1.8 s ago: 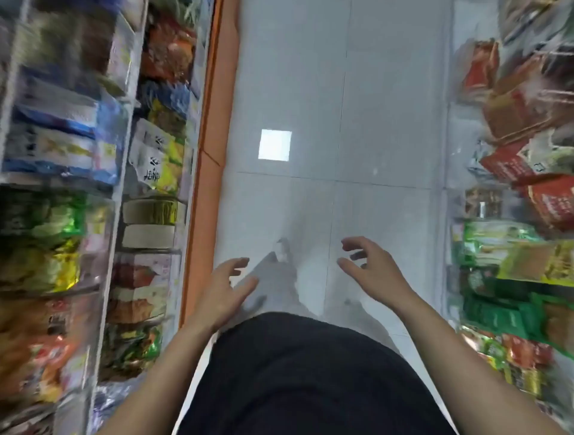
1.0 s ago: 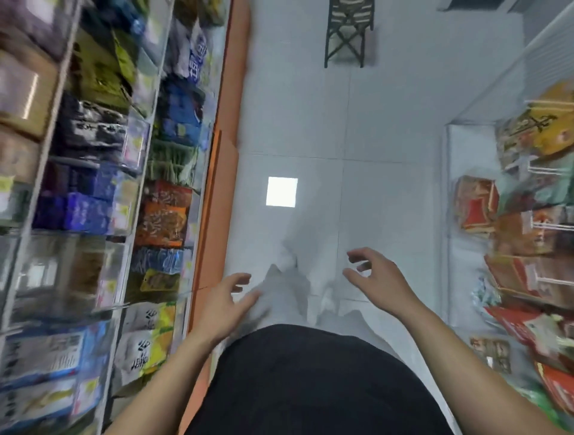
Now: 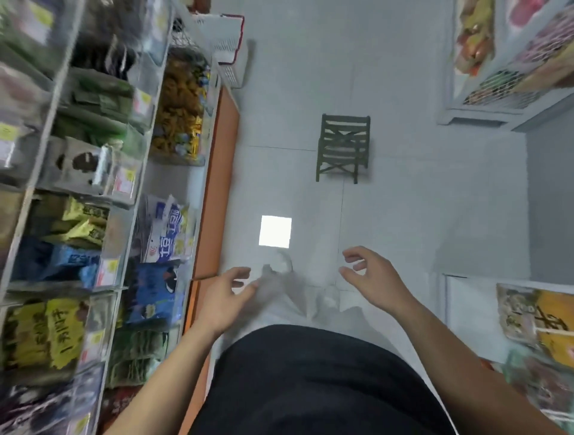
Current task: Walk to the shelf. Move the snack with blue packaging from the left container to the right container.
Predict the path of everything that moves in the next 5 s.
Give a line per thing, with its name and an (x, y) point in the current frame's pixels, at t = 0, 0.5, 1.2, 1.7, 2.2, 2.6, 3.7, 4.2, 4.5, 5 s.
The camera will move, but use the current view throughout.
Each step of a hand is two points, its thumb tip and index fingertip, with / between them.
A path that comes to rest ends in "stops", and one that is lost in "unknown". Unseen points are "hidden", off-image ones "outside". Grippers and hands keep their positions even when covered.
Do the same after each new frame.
blue and green snack packet: hidden hidden hidden hidden hidden hidden (186, 126) (178, 141) (178, 145) (180, 124)
blue and green snack packet: hidden hidden hidden hidden hidden (151, 136) (151, 136) (151, 136) (153, 134) (166, 95)
left hand: (258, 281)/(253, 269) (254, 109)/(251, 109) (200, 26)/(196, 36) (174, 27)/(173, 43) (193, 107)/(187, 116) (200, 114)/(194, 118) (178, 128)/(176, 124) (178, 136)/(169, 140) (178, 140)/(170, 143) (180, 119)/(173, 121)
right hand: (341, 268)/(342, 255) (324, 131)/(327, 126) outside outside (195, 81)/(190, 82) (204, 98)/(196, 97) (186, 123)/(180, 118) (159, 135)/(140, 133) (162, 138)/(144, 135) (169, 102)/(161, 97)

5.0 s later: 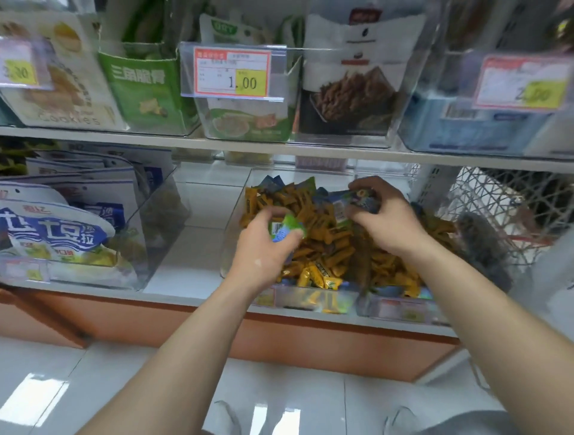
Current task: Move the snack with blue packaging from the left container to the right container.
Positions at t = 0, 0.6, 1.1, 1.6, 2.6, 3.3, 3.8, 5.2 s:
blue and green snack packet: (359, 201) (440, 236) hidden hidden hidden hidden hidden hidden
blue and green snack packet: hidden hidden (283, 198) (265, 203) (222, 213) (347, 231) (418, 221) hidden
blue and green snack packet: (271, 186) (271, 186) (271, 186) (271, 186) (280, 181) (373, 219) hidden hidden
left hand: (300, 228)/(290, 212) (417, 243)/(405, 215) (280, 252)/(279, 220) (266, 215)/(250, 191) (229, 213)/(220, 205) (349, 238)/(342, 223) (315, 273)/(316, 267) (273, 245)/(270, 236)
right hand: (343, 206)/(348, 188) (434, 240)/(431, 222) (283, 200)/(271, 195) (279, 202)/(274, 193) (266, 191)/(271, 185) (358, 218)/(354, 210) (405, 228)/(415, 208) (304, 234)/(310, 232)

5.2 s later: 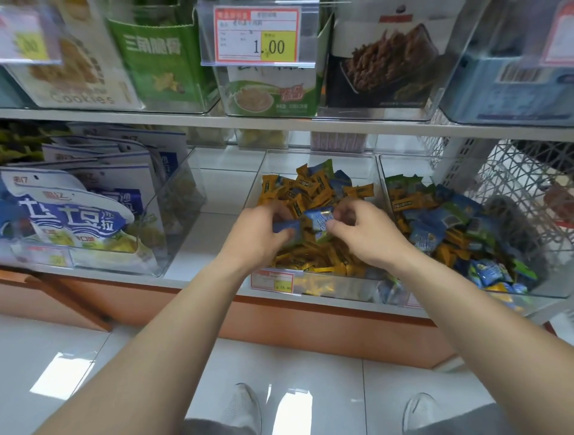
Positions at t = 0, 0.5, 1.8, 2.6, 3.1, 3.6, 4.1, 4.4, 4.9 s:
blue and green snack packet: (318, 222) (371, 202) hidden hidden hidden hidden hidden hidden hidden
blue and green snack packet: hidden hidden hidden hidden (349, 230) (354, 232) (354, 232) (352, 228) (345, 218)
left hand: (293, 231)/(290, 222) (348, 202)/(345, 197) (355, 273)/(359, 273) (356, 219)/(354, 210) (351, 236)/(346, 224) (348, 188)/(350, 177) (345, 187)/(344, 180) (352, 224)/(354, 217) (348, 235)/(351, 210)
right hand: (326, 219)/(332, 217) (382, 197)/(380, 186) (377, 239)/(372, 218) (442, 211)/(432, 212) (393, 217)/(382, 201) (411, 192)/(404, 178) (409, 203)/(405, 187) (389, 219)/(384, 200) (390, 217)/(388, 196)

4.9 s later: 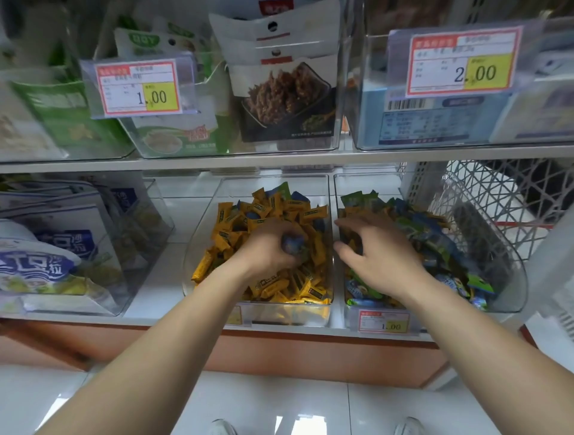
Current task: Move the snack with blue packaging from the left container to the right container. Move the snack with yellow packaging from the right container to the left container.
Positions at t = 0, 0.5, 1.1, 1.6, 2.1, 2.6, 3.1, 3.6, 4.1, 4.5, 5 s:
blue and green snack packet: (293, 243) (304, 245) (348, 206) hidden hidden hidden hidden hidden hidden hidden hidden
blue and green snack packet: hidden hidden (292, 196) (292, 196) (292, 196) (298, 199) (294, 188) (299, 235) hidden hidden hidden
left hand: (300, 259)/(303, 233) (325, 252)/(305, 229) (313, 235)/(308, 203) (297, 266)/(301, 263) (294, 256)/(301, 250) (300, 203)/(297, 192) (286, 187)/(285, 185) (276, 235)/(282, 229) (199, 245)/(189, 223) (209, 255)/(195, 232) (205, 257)/(198, 246)
right hand: (334, 240)/(334, 217) (314, 235)/(304, 229) (343, 208)/(342, 204) (303, 217)/(305, 211) (311, 206)/(310, 208) (377, 223)/(369, 223) (352, 219)/(344, 200) (294, 241)/(291, 211) (386, 216)/(392, 206) (218, 230)/(218, 208) (245, 222)/(243, 207)

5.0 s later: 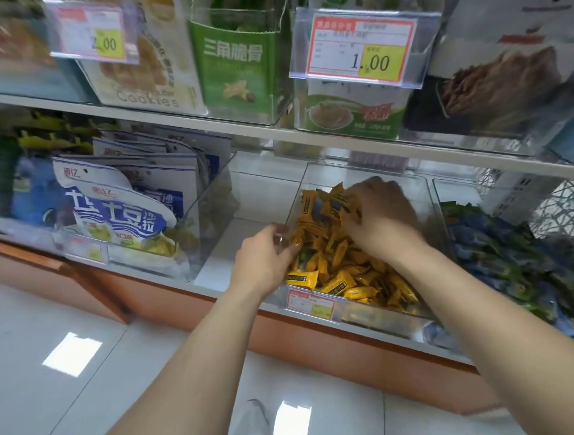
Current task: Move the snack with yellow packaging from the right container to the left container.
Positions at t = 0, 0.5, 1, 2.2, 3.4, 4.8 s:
blue and green snack packet: hidden hidden (329, 224) (284, 219) (282, 220) (300, 213)
blue and green snack packet: hidden hidden hidden (323, 209) (326, 208) (352, 202)
left hand: (299, 243)/(288, 229) (294, 244)/(287, 235) (327, 233)/(316, 210) (291, 224)/(282, 218) (290, 224)/(283, 222) (309, 218)/(292, 194)
right hand: (344, 214)/(342, 197) (313, 260)/(303, 248) (344, 213)/(343, 212) (335, 213)/(333, 207) (329, 228)/(333, 214) (350, 208)/(355, 196)

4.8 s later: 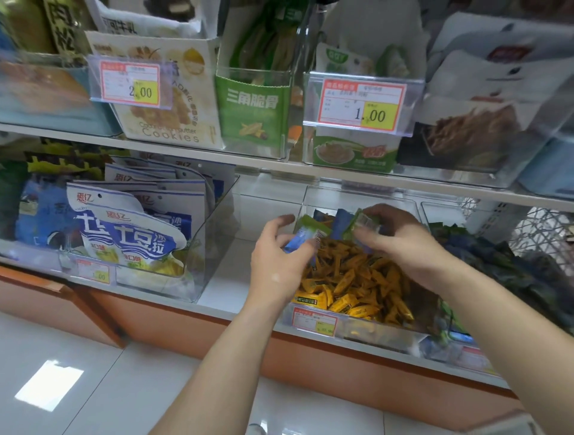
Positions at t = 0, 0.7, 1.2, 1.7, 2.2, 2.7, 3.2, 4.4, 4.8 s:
blue and green snack packet: (305, 235) (330, 250) (306, 235) (272, 234) (265, 236) (272, 237) (302, 237) hidden hidden
blue and green snack packet: (352, 225) (323, 224) hidden hidden hidden hidden hidden hidden hidden
blue and green snack packet: hidden hidden hidden hidden (332, 215) (311, 213) (380, 203) (554, 277) hidden
left hand: (313, 239)/(297, 218) (324, 231)/(322, 223) (321, 235)/(312, 217) (290, 238)/(280, 220) (284, 238)/(274, 225) (290, 239)/(280, 226) (322, 241)/(312, 226) (449, 263)/(435, 249) (306, 254)/(295, 223)
right hand: (351, 231)/(355, 219) (332, 244)/(339, 238) (326, 246)/(327, 241) (317, 215)/(316, 206) (328, 215)/(322, 205) (302, 229)/(312, 225) (358, 208)/(360, 196) (540, 282)/(540, 256) (367, 249)/(363, 238)

